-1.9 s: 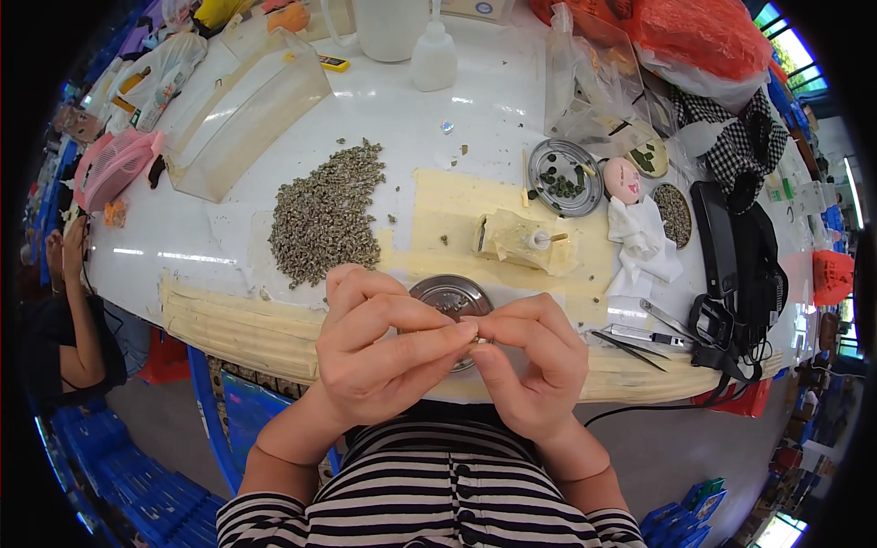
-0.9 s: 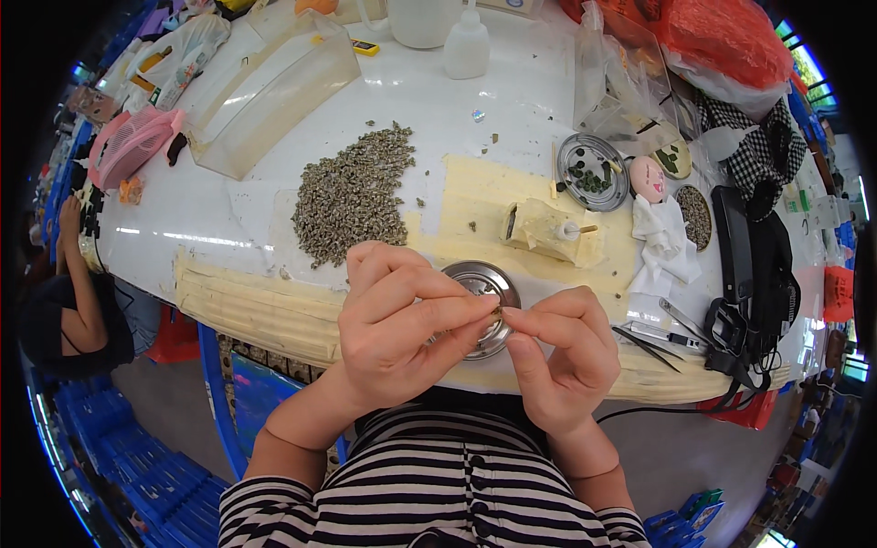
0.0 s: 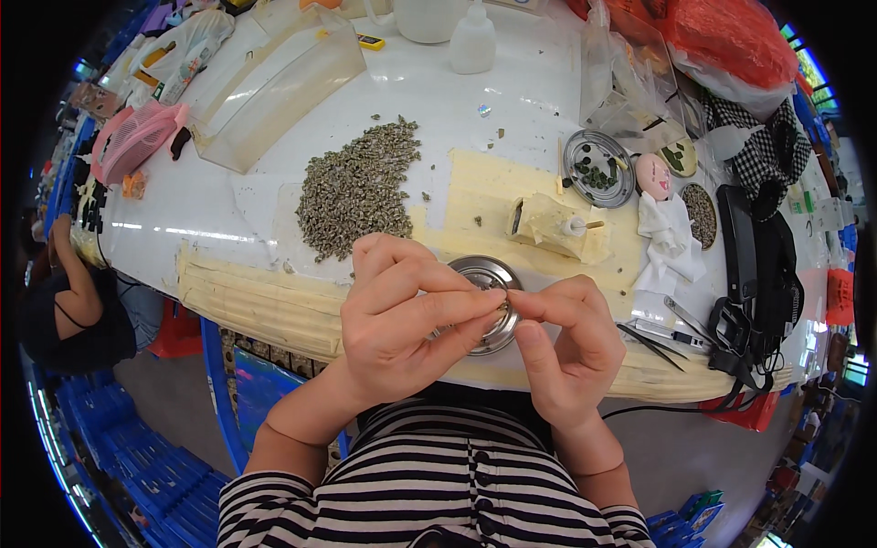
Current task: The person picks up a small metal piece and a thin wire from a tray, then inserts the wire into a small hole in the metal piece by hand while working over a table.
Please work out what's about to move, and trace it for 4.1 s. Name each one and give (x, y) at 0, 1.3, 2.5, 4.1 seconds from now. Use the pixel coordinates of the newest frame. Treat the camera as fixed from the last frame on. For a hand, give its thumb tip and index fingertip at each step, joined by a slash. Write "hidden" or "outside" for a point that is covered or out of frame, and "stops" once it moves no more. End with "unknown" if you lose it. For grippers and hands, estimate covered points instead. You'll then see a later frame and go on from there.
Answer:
right hand: (505, 327)/(515, 297) (497, 340)/(506, 312) (509, 321)/(520, 307) (616, 253)/(628, 247)

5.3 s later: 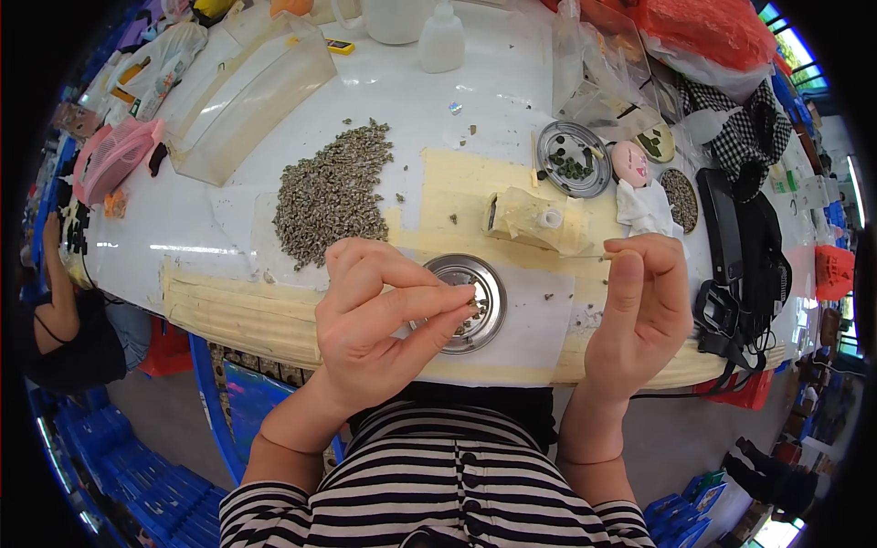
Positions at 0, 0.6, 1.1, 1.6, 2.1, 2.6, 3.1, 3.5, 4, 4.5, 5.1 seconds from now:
small metal piece: (474, 301) (483, 315) (460, 317) (476, 323) (482, 301) (491, 306) stops
thin wooden applicator stick: (591, 256) (569, 218) stops
left hand: (459, 310)/(465, 293) (459, 327)/(472, 310) (449, 305)/(458, 286) (461, 329)/(477, 310) (462, 314)/(472, 292) (463, 317)/(475, 293) (466, 326)/(479, 304) stops
right hand: (598, 249)/(603, 254) (483, 316)/(494, 293) (470, 325)/(481, 300) (465, 334)/(473, 317) (480, 325)/(491, 298) (482, 326)/(500, 304) (475, 330)/(489, 308) (479, 323)/(493, 303) (481, 320)/(502, 314) (493, 314)/(497, 313) (492, 310)/(496, 305)

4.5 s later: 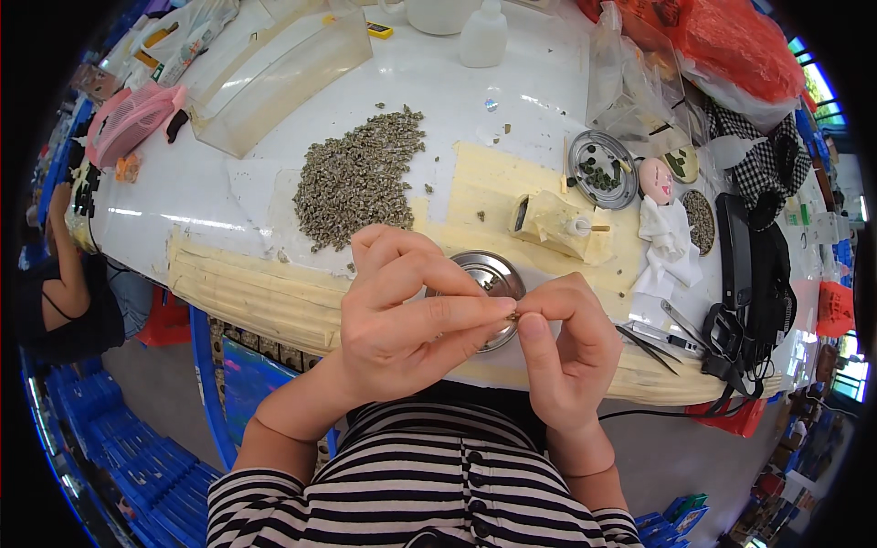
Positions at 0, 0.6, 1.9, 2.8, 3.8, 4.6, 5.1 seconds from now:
right hand: (514, 316)/(518, 315) (513, 312)/(518, 308) (502, 321)/(514, 310) (487, 327)/(504, 302) (490, 329)/(511, 312) (492, 327)/(512, 312) (490, 325)/(505, 303)

